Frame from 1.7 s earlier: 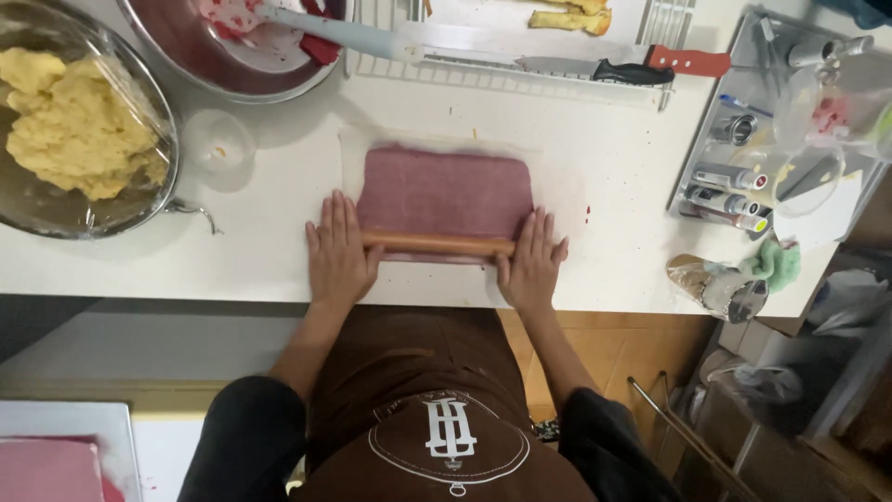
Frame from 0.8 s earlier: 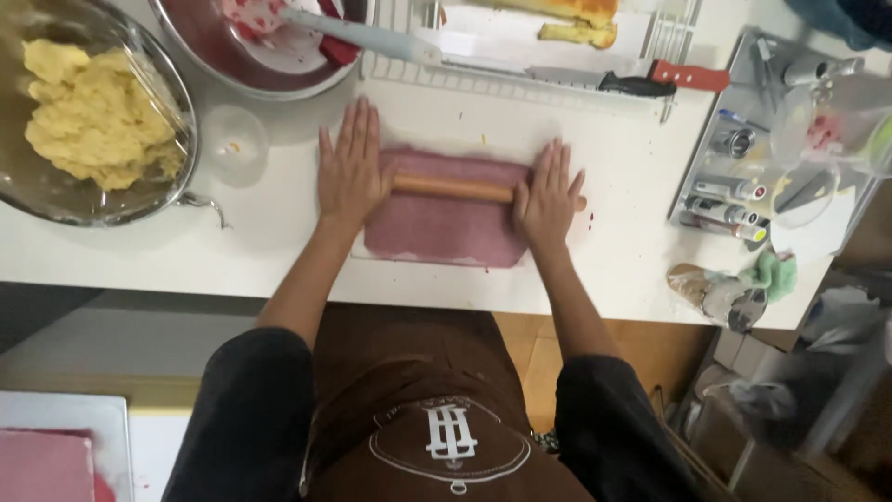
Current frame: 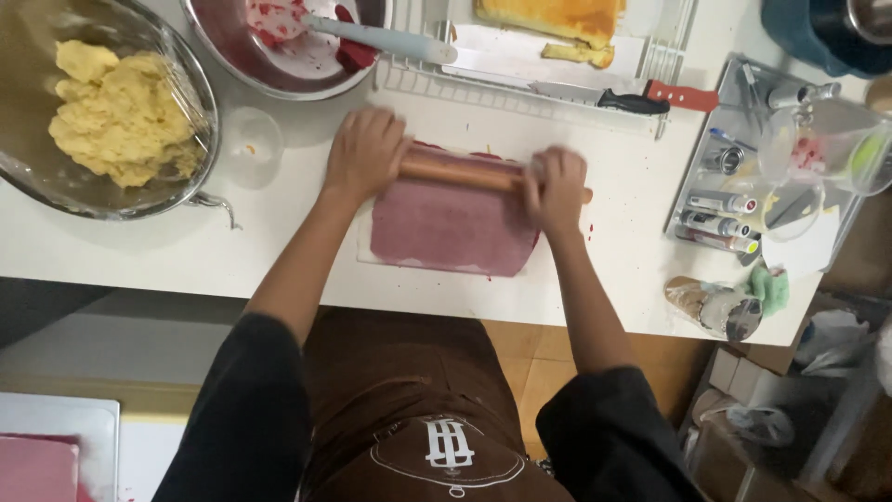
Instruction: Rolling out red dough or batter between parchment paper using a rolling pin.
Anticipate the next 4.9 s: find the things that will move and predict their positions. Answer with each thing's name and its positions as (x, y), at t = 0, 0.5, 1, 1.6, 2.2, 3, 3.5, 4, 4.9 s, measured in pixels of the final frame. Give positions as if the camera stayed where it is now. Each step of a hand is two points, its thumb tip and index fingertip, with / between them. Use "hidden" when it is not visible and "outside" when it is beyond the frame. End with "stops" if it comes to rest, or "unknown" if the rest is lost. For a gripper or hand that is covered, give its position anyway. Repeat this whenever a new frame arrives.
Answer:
wooden rolling pin: (466, 172) (461, 218) (483, 261) (439, 224) (464, 194) (470, 223) (469, 248) (468, 268) (500, 255)
left hand: (415, 142)/(400, 123) (381, 219)/(382, 201) (423, 315)/(417, 293) (387, 268)/(355, 237) (384, 189)/(392, 174) (393, 230)/(397, 199) (399, 254)/(397, 221) (394, 269)/(409, 256) (505, 209)/(531, 192)
right hand: (523, 170)/(533, 156) (512, 233)/(514, 210) (520, 239)/(503, 230) (441, 198)/(442, 148) (513, 203)/(508, 186) (532, 250)/(549, 218) (540, 267)/(550, 241) (542, 288)/(549, 264) (475, 337)/(485, 334)

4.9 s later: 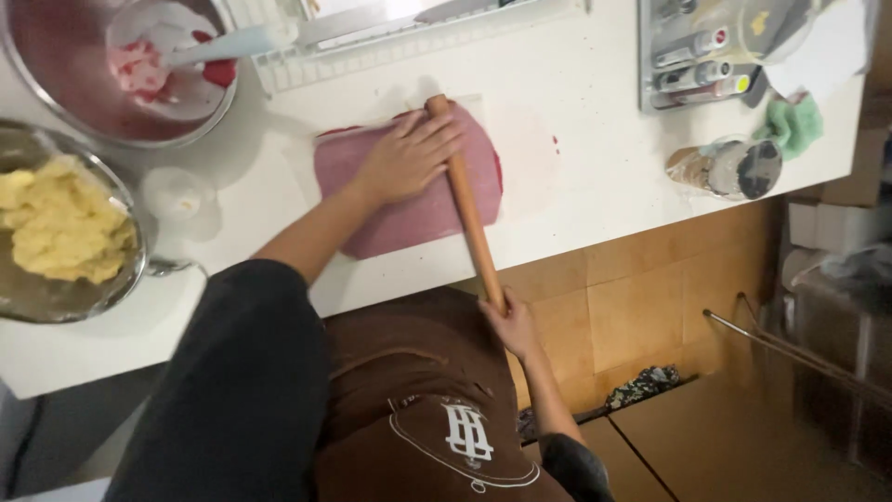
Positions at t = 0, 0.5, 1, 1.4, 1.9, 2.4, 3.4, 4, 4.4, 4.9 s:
wooden rolling pin: (470, 213) (441, 222) (411, 248) (369, 258) (337, 264) (562, 168) (555, 154) stops
folded parchment paper sheet: (404, 181) (404, 181) (404, 181) (404, 181) (404, 181) (404, 181) (383, 194) (391, 184) (389, 183) (385, 196)
left hand: (447, 166)/(465, 136) (444, 188)/(453, 152) (422, 209)/(416, 168) (398, 213)/(379, 170) (300, 227)/(272, 196) (295, 181)/(278, 154) (272, 198)/(273, 200) (271, 159)/(272, 155) (277, 155)/(279, 154) (285, 179)/(284, 182)
right hand: (478, 304)/(490, 297) (443, 322)/(454, 303) (406, 338)/(411, 323) (382, 351)/(381, 328) (376, 340)/(374, 328) (565, 239)/(577, 233) outside (473, 83)/(462, 74) (441, 50)/(423, 36) (322, 174)/(310, 160)

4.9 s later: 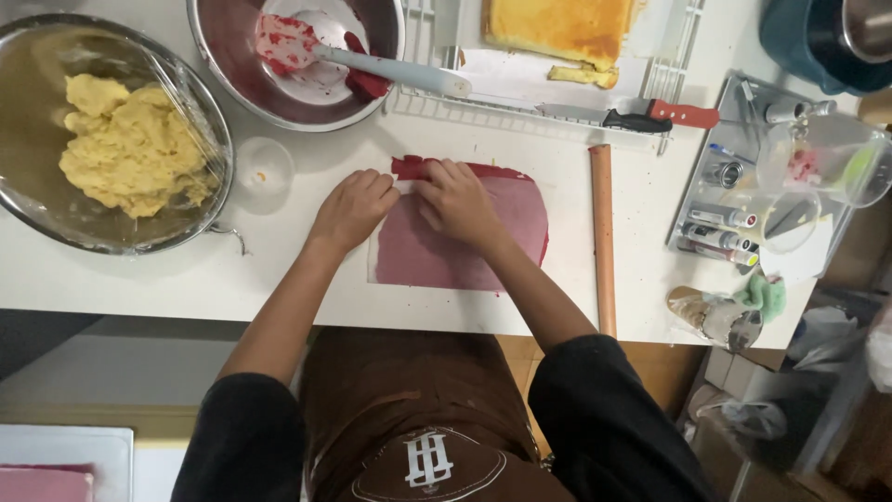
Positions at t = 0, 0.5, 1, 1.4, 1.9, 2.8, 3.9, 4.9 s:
light blue spatula: (362, 63) (362, 63) (362, 63) (362, 63) (362, 63) (362, 63) (500, 173) (592, 206)
folded parchment paper sheet: (454, 233) (461, 235) (464, 243) (464, 244) (460, 244) (457, 277) (443, 261) (443, 261)
left hand: (388, 192)/(386, 195) (390, 205)/(390, 209) (399, 211)/(404, 217) (392, 240)/(392, 241) (387, 176)/(381, 170) (390, 307)/(395, 275) (374, 160)/(365, 140) (375, 166)/(365, 154)
right hand: (420, 200)/(417, 185) (551, 197)/(558, 186) (505, 197)/(504, 189) (508, 205)/(506, 205) (505, 225)/(504, 227) (484, 326)/(487, 318) (480, 179)/(474, 170) (597, 215)/(586, 206)

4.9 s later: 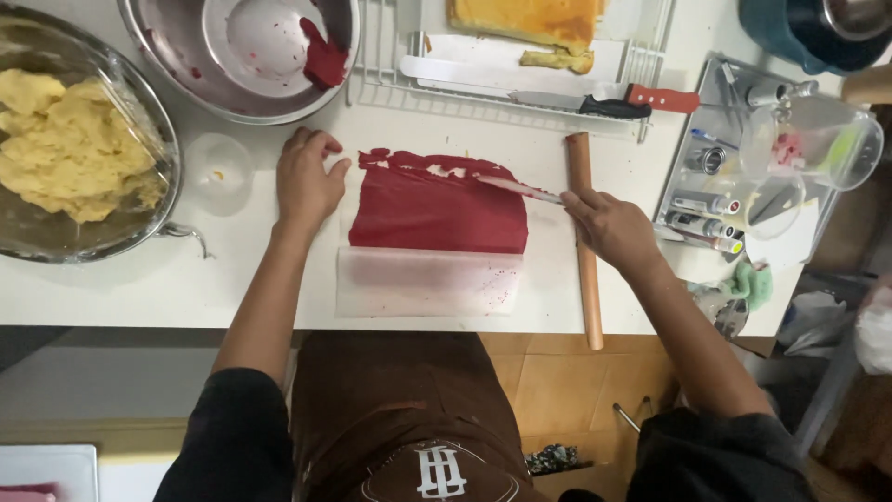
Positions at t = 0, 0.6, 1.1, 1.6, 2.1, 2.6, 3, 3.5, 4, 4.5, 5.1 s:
light blue spatula: (571, 202) (617, 197) (559, 188) (455, 169) (354, 144) (443, 147) (395, 151) (370, 129) (600, 213) (556, 319) (556, 307)
folded parchment paper sheet: (432, 266) (432, 266) (432, 266) (432, 266) (432, 266) (432, 266) (432, 266) (432, 266) (432, 266) (412, 263) (411, 301)
left hand: (349, 167)/(338, 155) (351, 167)/(338, 155) (349, 166)/(337, 156) (327, 164)/(325, 156) (235, 112)/(258, 121) (230, 103)/(253, 110) (230, 102)/(253, 110) (232, 102)/(253, 110) (261, 131)/(267, 138) (428, 302)/(425, 299) (420, 368)/(447, 358)
right hand: (576, 211)/(565, 202) (615, 208)/(596, 188) (558, 194)/(536, 178) (457, 179)/(435, 160) (349, 152)/(348, 177) (431, 149)/(430, 183) (415, 182)/(385, 142) (366, 141)/(360, 117) (599, 236)/(599, 208) (558, 329)/(560, 309) (554, 319)/(558, 290)

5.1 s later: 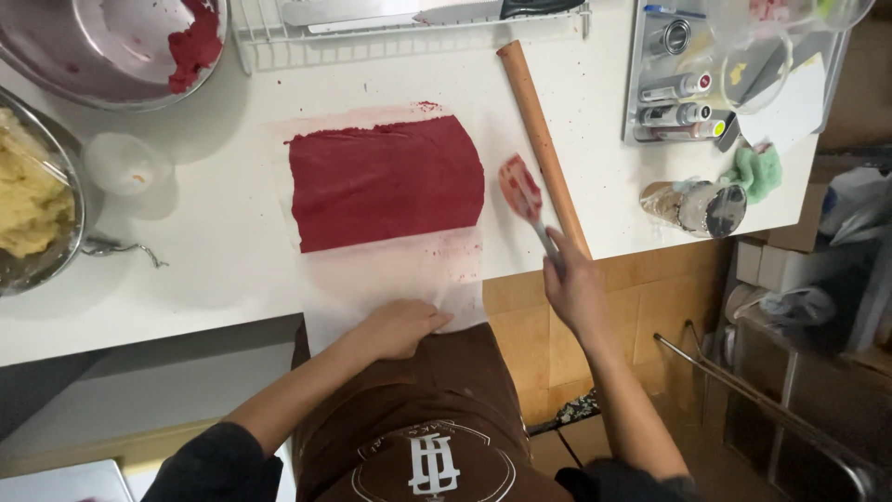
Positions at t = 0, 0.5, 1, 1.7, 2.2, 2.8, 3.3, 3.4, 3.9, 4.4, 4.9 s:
light blue spatula: (551, 248) (512, 201) (521, 278) (544, 287) (542, 211) (290, 128) (273, 98) (187, 53) (161, 116) stops
folded parchment paper sheet: (394, 268) (404, 283) (407, 274) (404, 275) (408, 278) (415, 262) (403, 260) (406, 255) (396, 262) (404, 247) (398, 184)
left hand: (412, 334)/(441, 320) (435, 353)/(459, 341) (434, 352)/(459, 340) (433, 354)/(456, 340) (434, 354)/(460, 339) (446, 340)/(455, 330) (431, 326)/(456, 304) (432, 314)/(458, 288) (417, 296)/(440, 289) (380, 247)/(406, 233) (305, 210)/(302, 214)
right hand: (545, 261)/(545, 229) (518, 238)/(514, 192) (526, 311)/(519, 271) (542, 303)/(531, 269) (542, 229)/(531, 189) (284, 139)/(265, 112) (272, 125)/(254, 75) (172, 74)/(159, 32) (425, 138)/(448, 174) (496, 256)/(482, 226) (473, 135)/(483, 140)

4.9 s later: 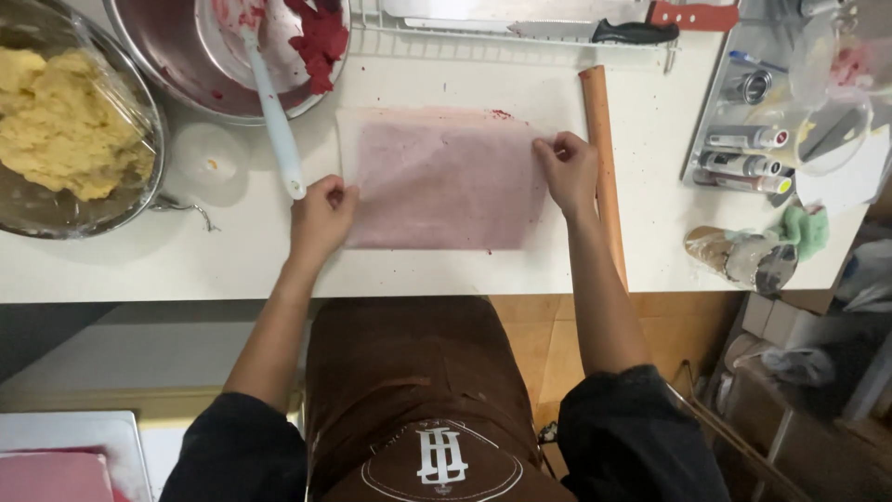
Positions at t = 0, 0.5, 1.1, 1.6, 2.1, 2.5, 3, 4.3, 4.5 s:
wooden rolling pin: (606, 181) (606, 181) (606, 181) (599, 189) (460, 244) (432, 223) (428, 191) (436, 133) (457, 240)
left hand: (358, 194)/(353, 198) (353, 237)/(344, 244) (442, 255)/(434, 213) (366, 273)/(327, 235) (422, 285)/(417, 255) (415, 233)/(367, 201) (414, 230)/(366, 197) (349, 168)/(346, 139) (381, 244)/(395, 225)
right hand: (534, 145)/(543, 151) (527, 239)/(530, 239) (456, 242)/(469, 203) (591, 230)/(613, 211) (505, 229)/(489, 222) (470, 200)/(471, 147) (477, 191)/(488, 132) (479, 137)/(478, 116) (504, 253)/(505, 233)

